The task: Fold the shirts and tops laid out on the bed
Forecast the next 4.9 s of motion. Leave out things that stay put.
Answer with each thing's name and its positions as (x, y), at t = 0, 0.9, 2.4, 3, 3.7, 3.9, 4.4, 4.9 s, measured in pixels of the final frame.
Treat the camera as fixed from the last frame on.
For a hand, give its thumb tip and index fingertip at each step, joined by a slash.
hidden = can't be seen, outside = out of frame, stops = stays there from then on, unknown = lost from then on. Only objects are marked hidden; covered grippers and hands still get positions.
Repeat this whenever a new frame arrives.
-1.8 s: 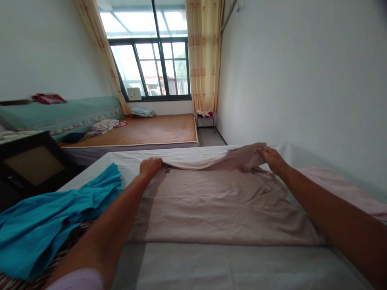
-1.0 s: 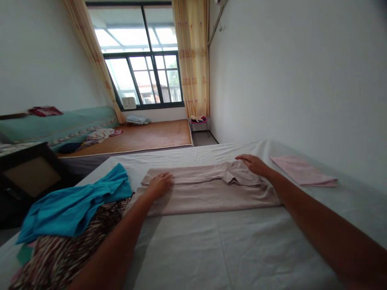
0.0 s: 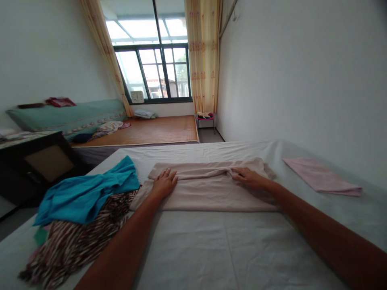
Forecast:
beige T-shirt: (209, 188) (211, 188) (210, 188) (219, 186) (233, 189) stops
left hand: (176, 178)/(175, 172) (146, 180)/(153, 174) (156, 179)/(150, 182) (171, 166)/(171, 163) (213, 170)/(212, 166) (205, 167)/(206, 168) (215, 176)/(213, 171) (215, 184)/(216, 175)
right hand: (235, 175)/(231, 169) (237, 182)/(231, 176) (236, 180)/(232, 169) (239, 181)/(232, 178) (242, 183)/(234, 180) (242, 183)/(235, 181) (241, 183)/(234, 181) (241, 179)/(235, 178)

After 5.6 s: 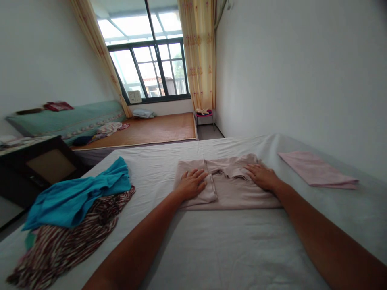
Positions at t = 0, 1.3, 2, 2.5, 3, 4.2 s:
beige T-shirt: (224, 185) (179, 189) (213, 191) (213, 188) (209, 189) (209, 188)
right hand: (247, 173)/(243, 168) (267, 165)/(262, 164) (256, 169)/(251, 170) (245, 167)/(239, 164) (226, 183)/(223, 183) (205, 167)/(203, 162)

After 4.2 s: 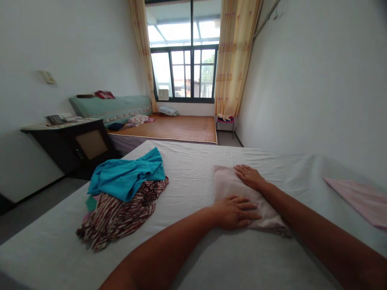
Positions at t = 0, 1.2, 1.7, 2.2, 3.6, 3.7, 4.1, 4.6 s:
beige T-shirt: (243, 196) (263, 207) (272, 214) (324, 215) outside outside outside outside
turquoise short-sleeved top: (126, 175) (126, 175) (126, 175) (126, 175) (126, 175) (126, 175) (126, 175) (135, 172)
left hand: (252, 225)/(262, 219) (233, 197)/(236, 185) (233, 197)/(236, 185) (226, 192)/(233, 184) (227, 192)/(233, 188) (228, 192)/(233, 188) (220, 192)/(224, 186) (139, 173)/(139, 172)
right hand: (237, 173)/(233, 168) (257, 186)/(259, 176) (253, 182)/(247, 182) (279, 181)/(274, 170) unknown

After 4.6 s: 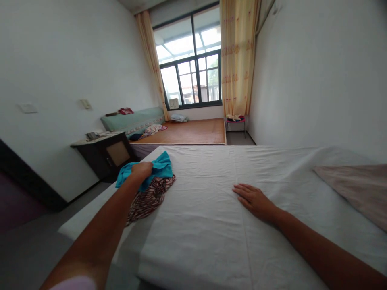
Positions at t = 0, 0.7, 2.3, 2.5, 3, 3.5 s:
turquoise short-sleeved top: (148, 171) (212, 172) (228, 175) (233, 175) (228, 173) (236, 197)
left hand: (150, 171)/(151, 170) (259, 202)/(271, 196) (179, 143)/(180, 141) (184, 154)/(185, 151) (195, 182)/(199, 177) (189, 174)/(194, 167)
right hand: (239, 199)/(232, 190) (276, 171)/(273, 167) unknown

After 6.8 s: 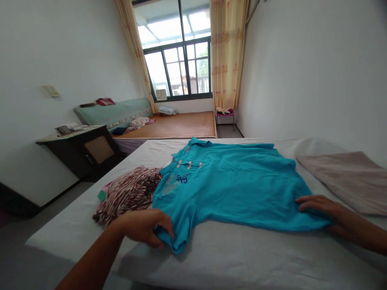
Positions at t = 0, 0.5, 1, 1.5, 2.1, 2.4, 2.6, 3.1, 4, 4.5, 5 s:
turquoise short-sleeved top: (236, 185) (230, 166) (228, 168) (230, 167) (228, 168) (228, 167) (229, 168) (229, 168) (229, 169) (227, 168) (223, 170)
left hand: (162, 254)/(172, 242) (179, 147)/(176, 143) (154, 177)/(154, 173) (173, 170)/(171, 164) (168, 168)/(168, 165) (187, 171)/(190, 167) (205, 188)/(209, 175) (182, 186)/(189, 187) (201, 179)/(203, 177) (201, 178)/(204, 168) (200, 178)/(203, 168)
right hand: (318, 221)/(303, 213) (295, 165)/(296, 162) (296, 172)/(296, 167) (286, 174)/(290, 176) (299, 176)/(302, 173) (279, 174)/(274, 168) (258, 184)/(251, 176) (270, 177)/(266, 170) (262, 181)/(255, 172) (285, 176)/(283, 169) (249, 149)/(247, 146)

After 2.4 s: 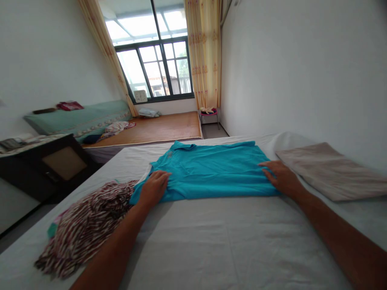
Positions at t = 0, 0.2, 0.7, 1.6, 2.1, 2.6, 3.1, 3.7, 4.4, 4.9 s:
turquoise short-sleeved top: (213, 172) (214, 172) (214, 172) (214, 173) (212, 172) (208, 174) (205, 174) (210, 173) (213, 178) (214, 177)
left hand: (169, 181)/(173, 176) (190, 199)/(193, 183) (164, 201)/(172, 200) (184, 189)/(187, 185) (186, 187)/(188, 175) (185, 187)/(188, 175) (184, 186)/(187, 175) (177, 177)/(177, 167) (169, 169)/(169, 163) (170, 169)/(170, 164)
right hand: (263, 174)/(258, 167) (244, 186)/(236, 177) (255, 177)/(251, 169) (248, 182)/(240, 173) (268, 173)/(266, 166) (233, 149)/(230, 146) (224, 139)/(224, 141) (182, 141)/(184, 143) (239, 149)/(234, 150) (267, 152)/(262, 152)

